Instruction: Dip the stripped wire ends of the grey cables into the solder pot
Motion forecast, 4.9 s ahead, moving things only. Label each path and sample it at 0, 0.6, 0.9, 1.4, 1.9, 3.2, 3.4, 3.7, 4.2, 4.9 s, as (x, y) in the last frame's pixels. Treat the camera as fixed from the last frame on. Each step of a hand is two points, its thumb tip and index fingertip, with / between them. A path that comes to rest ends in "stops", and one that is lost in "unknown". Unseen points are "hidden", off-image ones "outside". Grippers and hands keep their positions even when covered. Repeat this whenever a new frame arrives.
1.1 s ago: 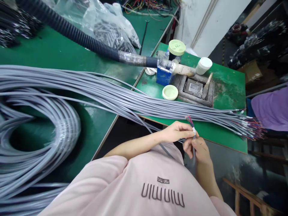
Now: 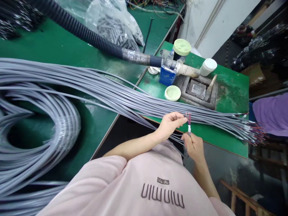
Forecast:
grey cable with stripped wire ends: (189, 139) (191, 145) (191, 142) (190, 132) (196, 119) (211, 115) stops
left hand: (188, 119)/(184, 121) (193, 132)/(190, 133) (193, 128)/(189, 128) (185, 116)/(184, 116) (179, 117)/(179, 117) (179, 120)/(179, 119) stops
right hand: (185, 135)/(182, 140) (194, 131)/(188, 128) (193, 130)/(193, 129) (187, 115)/(187, 117) (180, 91)/(181, 94) (204, 88)/(206, 90) (204, 89)/(205, 90) stops

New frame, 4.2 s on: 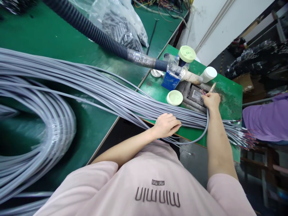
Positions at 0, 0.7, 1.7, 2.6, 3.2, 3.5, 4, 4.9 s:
grey cable with stripped wire ends: (207, 120) (208, 121) (191, 138) (188, 140) (185, 146) (185, 142) (186, 137) (207, 106)
left hand: (181, 126)/(180, 124) (180, 126)/(180, 124) (191, 124)/(190, 118) (191, 128)/(195, 126) (192, 138)/(193, 137) (189, 130)/(191, 129) (189, 125)/(191, 125) (170, 114)/(171, 110)
right hand: (202, 96)/(203, 96) (202, 96)/(203, 97) (191, 120)/(192, 128) (191, 128)/(191, 120) (195, 126)/(195, 129) (201, 129)/(201, 126) (192, 134)/(189, 131) (185, 91)/(184, 90)

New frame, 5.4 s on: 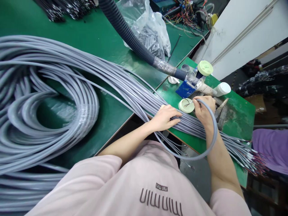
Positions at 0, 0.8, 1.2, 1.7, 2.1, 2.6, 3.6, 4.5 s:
grey cable with stripped wire ends: (213, 117) (238, 113) (231, 114) (231, 144) (201, 155) (198, 163) (195, 165) hidden
left hand: (181, 121)/(182, 117) (180, 121)/(182, 116) (180, 120)/(182, 116) (194, 127)/(194, 124) (206, 144)/(204, 147) (207, 151)/(198, 157) (206, 148)/(201, 155) (193, 146)/(192, 142)
right hand: (193, 101)/(193, 100) (224, 104)/(223, 103) (219, 103)/(219, 103) (219, 131)/(222, 126) (204, 152)/(206, 147) (196, 156)/(191, 158) (195, 157)/(190, 159) (190, 175)/(186, 173)

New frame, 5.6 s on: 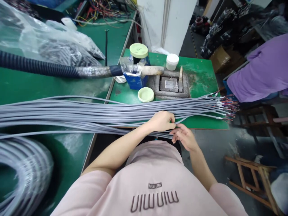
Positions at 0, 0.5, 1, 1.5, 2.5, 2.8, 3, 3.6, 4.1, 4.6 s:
grey cable with stripped wire ends: (181, 121) (184, 119) (207, 116) (185, 123) (176, 135) (171, 135) (171, 137) (175, 142) (170, 134) (165, 133)
left hand: (175, 125)/(172, 124) (174, 121)/(172, 123) (173, 125)/(172, 127) (174, 120)/(177, 117) (162, 116)/(163, 114) (161, 114)/(162, 112) (161, 114)/(163, 112) (169, 127)/(170, 124) (163, 118)/(164, 116) (159, 117)/(159, 117)
right hand: (177, 131)/(174, 127) (197, 116)/(192, 114) (221, 111)/(219, 106) (189, 134)/(184, 129) (172, 124)/(168, 129) (169, 126)/(166, 130) (168, 126)/(165, 130) (169, 120)/(165, 127) (168, 116)/(167, 118) (165, 115)/(164, 114)

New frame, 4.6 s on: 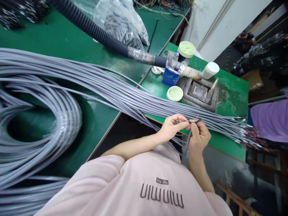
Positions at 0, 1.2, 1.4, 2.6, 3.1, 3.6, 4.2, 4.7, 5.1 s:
grey cable with stripped wire ends: (188, 141) (193, 138) (189, 136) (196, 121) (196, 118) (212, 114) (213, 116) (214, 115) (203, 123)
left hand: (190, 124)/(186, 123) (181, 110)/(179, 109) (185, 120)/(183, 115) (177, 115)/(177, 115) stops
right hand: (193, 123)/(190, 122) (195, 118)/(194, 118) (190, 116)/(189, 116) (184, 93)/(184, 97) (178, 91)/(179, 94) (199, 88)/(200, 89) (202, 91)/(204, 92) (203, 90)/(205, 91) (199, 99)/(199, 105)

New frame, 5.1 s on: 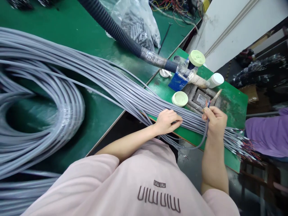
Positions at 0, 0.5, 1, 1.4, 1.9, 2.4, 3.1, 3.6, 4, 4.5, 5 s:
grey cable with stripped wire ends: (206, 132) (189, 138) (190, 143) (186, 151) (181, 156) (181, 153) (182, 145) (235, 131) (226, 110) (213, 106) (242, 106)
left hand: (182, 122)/(182, 121) (190, 120)/(188, 117) (191, 129)/(192, 125) (195, 140)/(193, 145) (190, 145)/(188, 148) (188, 141)/(186, 147) (185, 130)/(186, 134) (189, 168)/(196, 166) (179, 123)/(179, 121) (174, 120)/(173, 116) (173, 118)/(172, 114)
right hand: (205, 108)/(204, 113) (191, 121)/(188, 122) (193, 129)/(193, 118) (201, 133)/(196, 129) (205, 128)/(202, 131) (192, 131)/(189, 132) (190, 142)/(188, 138) (215, 112)/(213, 105) (200, 94)/(196, 92) (191, 92)/(189, 91) (218, 93)/(214, 91)

